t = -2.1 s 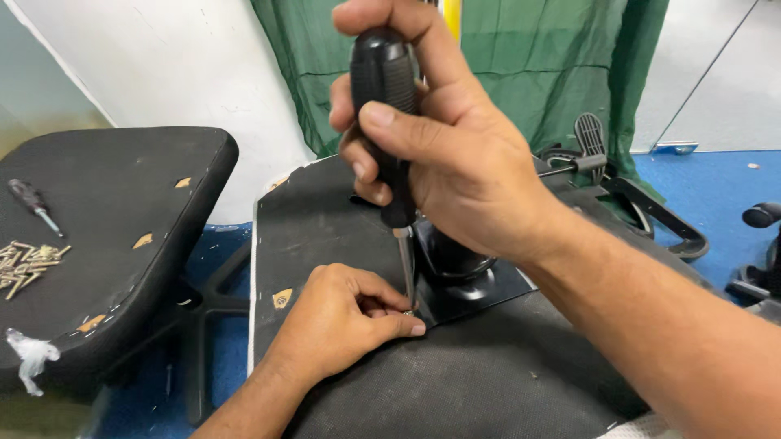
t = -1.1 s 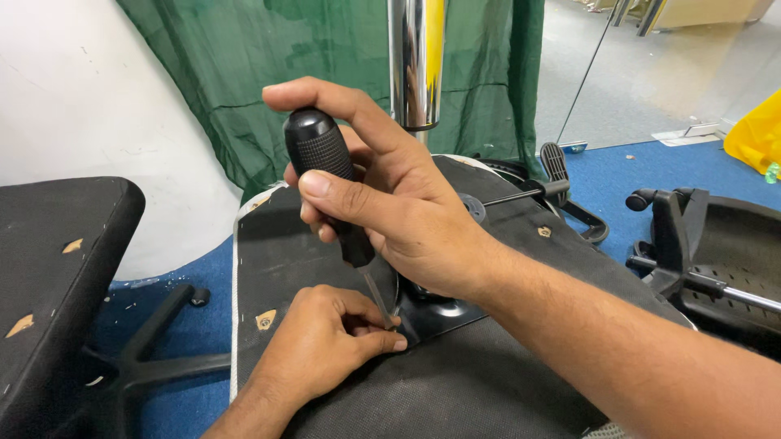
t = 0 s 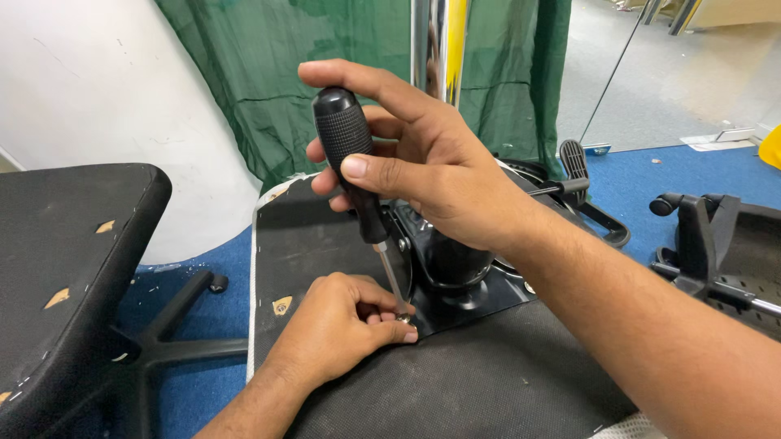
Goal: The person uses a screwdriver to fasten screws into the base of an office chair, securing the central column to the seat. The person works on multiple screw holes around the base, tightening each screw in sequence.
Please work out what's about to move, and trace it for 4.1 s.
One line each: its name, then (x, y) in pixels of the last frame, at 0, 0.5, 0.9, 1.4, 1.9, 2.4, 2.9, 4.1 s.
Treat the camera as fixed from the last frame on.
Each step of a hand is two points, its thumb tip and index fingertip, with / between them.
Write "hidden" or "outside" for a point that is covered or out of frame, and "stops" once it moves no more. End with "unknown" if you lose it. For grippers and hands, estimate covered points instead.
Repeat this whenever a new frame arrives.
black-handled screwdriver: (364, 201) (360, 207) (356, 214) (353, 210) (367, 208) (374, 212) (371, 212) (355, 243)
right hand: (342, 167)/(315, 66) (337, 185)/(304, 71) (332, 221)/(301, 107) (328, 203)/(295, 101) (335, 184)/(310, 95) (337, 175)/(309, 98) (360, 196)/(325, 105) (322, 252)/(258, 160)

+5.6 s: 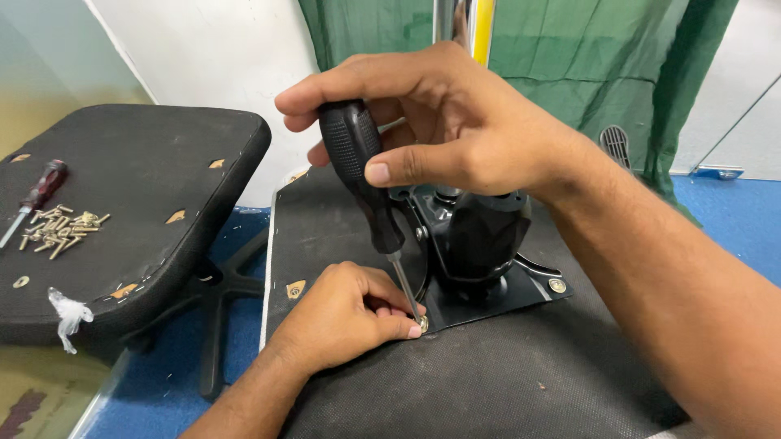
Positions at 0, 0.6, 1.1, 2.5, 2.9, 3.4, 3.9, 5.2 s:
black-handled screwdriver: (378, 212) (400, 210) (402, 206) (425, 203) (417, 210) (395, 216) (399, 224) (388, 236)
left hand: (414, 330)/(412, 320) (425, 331)/(423, 315) (425, 331)/(423, 316) (430, 330)/(429, 317) (428, 336)/(428, 318) (426, 336)/(428, 316) (431, 338)/(430, 318) (424, 334)/(426, 318)
right hand: (364, 185)/(307, 112) (384, 168)/(333, 109) (401, 140)/(345, 90) (403, 180)/(383, 96) (393, 181)/(380, 109) (392, 198)/(353, 105) (367, 214)/(348, 129) (373, 218)/(317, 116)

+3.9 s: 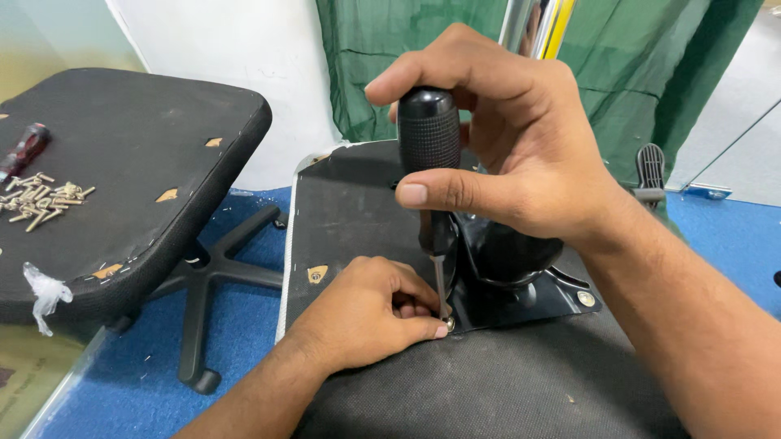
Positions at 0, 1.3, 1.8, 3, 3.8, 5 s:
black-handled screwdriver: (434, 213) (423, 225) (420, 228) (435, 218) (447, 216) (439, 216)
left hand: (442, 335)/(440, 315) (435, 330)/(436, 314) (428, 335)/(435, 314) (430, 330)/(437, 311) (425, 327)/(432, 310) (423, 323)/(431, 313)
right hand: (401, 200)/(390, 105) (410, 204)/(359, 87) (381, 209)/(350, 101) (418, 206)/(387, 95) (442, 177)/(420, 77) (448, 165)/(405, 85)

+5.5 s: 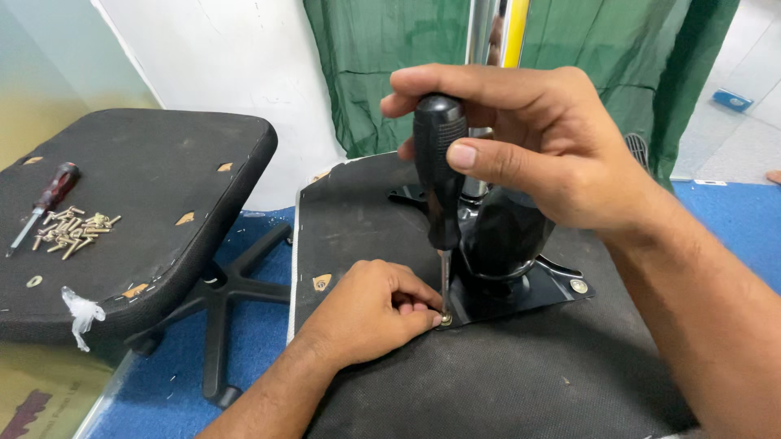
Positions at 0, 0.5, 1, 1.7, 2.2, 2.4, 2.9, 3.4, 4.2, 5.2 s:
black-handled screwdriver: (443, 210) (451, 207) (419, 223) (428, 219) (434, 225) (439, 212) (441, 214) (433, 209) (439, 203) (446, 216)
left hand: (435, 319)/(441, 309) (433, 319)/(441, 308) (433, 322)/(436, 312) (438, 327)/(435, 314) (433, 327)/(435, 313) (432, 327)/(436, 314) (431, 327)/(437, 313) (429, 323)/(439, 311) (442, 335)/(439, 315) (437, 332)/(436, 312)
right hand: (436, 156)/(407, 81) (455, 154)/(436, 75) (423, 195)/(351, 119) (425, 202)/(367, 129) (456, 186)/(380, 154) (457, 168)/(398, 140) (469, 160)/(382, 115) (419, 165)/(384, 123) (411, 135)/(390, 115) (473, 169)/(403, 130)

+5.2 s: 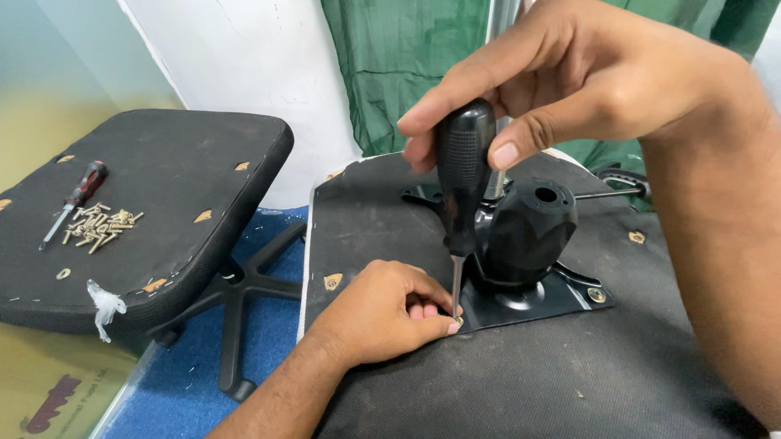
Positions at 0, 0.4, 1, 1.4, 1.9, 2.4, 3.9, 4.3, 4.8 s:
black-handled screwdriver: (460, 212) (482, 218) (447, 208) (451, 209) (453, 213) (455, 205) (469, 206) (454, 207) (466, 206)
right hand: (488, 164)/(416, 127) (531, 196)/(467, 156) (471, 143)/(392, 105) (464, 169)/(414, 114) (459, 162)/(413, 121) (465, 121)/(425, 101) (487, 150)/(447, 124) (476, 142)/(411, 114) (481, 153)/(440, 121)

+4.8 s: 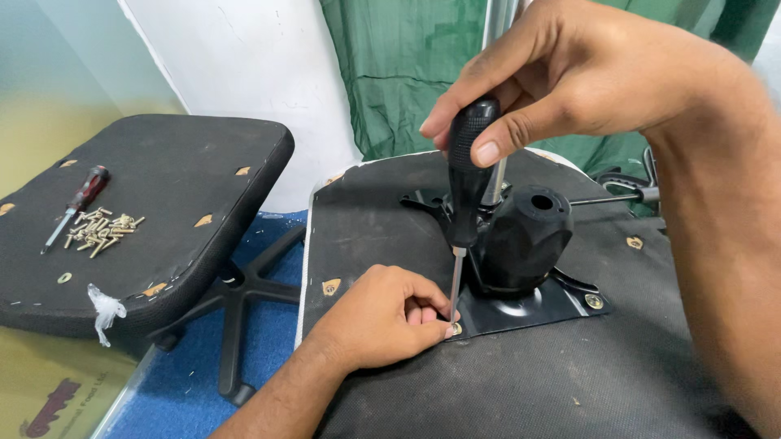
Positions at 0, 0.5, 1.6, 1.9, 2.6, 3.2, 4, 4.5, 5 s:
black-handled screwdriver: (465, 210) (455, 215) (452, 209) (450, 210) (458, 209) (446, 210) (446, 207) (444, 206) (455, 207)
right hand: (480, 157)/(440, 126) (481, 169)/(415, 129) (466, 157)/(411, 115) (459, 157)/(404, 119) (467, 159)/(428, 123) (447, 160)/(390, 120) (427, 159)/(408, 131) (429, 143)/(397, 109) (440, 148)/(432, 116)

